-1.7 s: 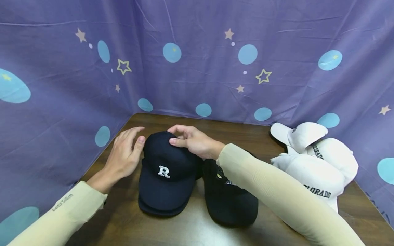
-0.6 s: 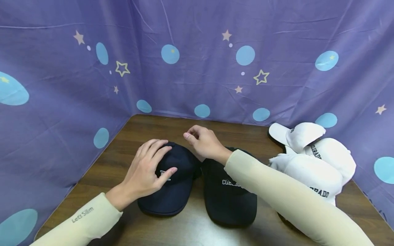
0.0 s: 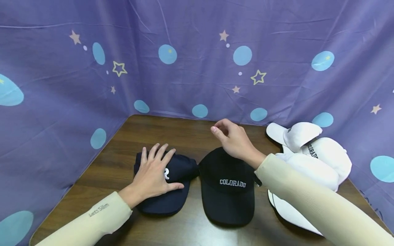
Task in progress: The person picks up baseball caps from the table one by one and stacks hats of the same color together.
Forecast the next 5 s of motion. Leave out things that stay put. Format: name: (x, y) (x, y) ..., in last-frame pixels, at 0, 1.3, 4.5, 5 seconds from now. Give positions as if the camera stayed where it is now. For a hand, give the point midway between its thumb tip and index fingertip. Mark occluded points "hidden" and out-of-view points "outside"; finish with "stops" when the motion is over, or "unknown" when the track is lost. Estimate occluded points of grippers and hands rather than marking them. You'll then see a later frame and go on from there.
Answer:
navy cap with white R: (170, 180) (152, 170) stops
left hand: (174, 167) (176, 160) (193, 172) (190, 171)
right hand: (207, 128) (244, 130) unknown

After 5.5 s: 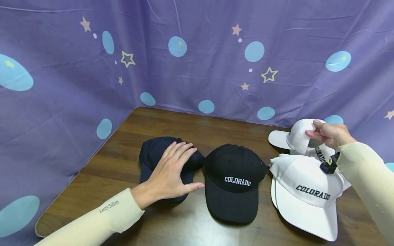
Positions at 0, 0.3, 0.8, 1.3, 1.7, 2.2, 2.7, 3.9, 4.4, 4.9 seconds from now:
white Colorado cap: hidden (300, 133) (293, 126) (298, 120) (309, 134) (320, 161) (317, 184) (306, 192) (303, 191) (302, 189)
left hand: (196, 167) (196, 166) (203, 161) (207, 158) (209, 157) unknown

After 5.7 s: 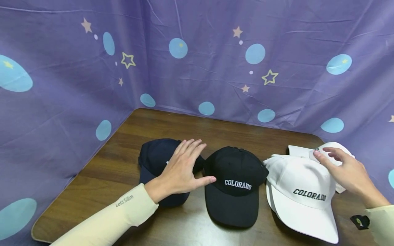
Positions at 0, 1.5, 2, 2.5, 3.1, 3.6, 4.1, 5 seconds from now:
white Colorado cap: (329, 156) hidden hidden (338, 140) (347, 124) hidden hidden (322, 175)

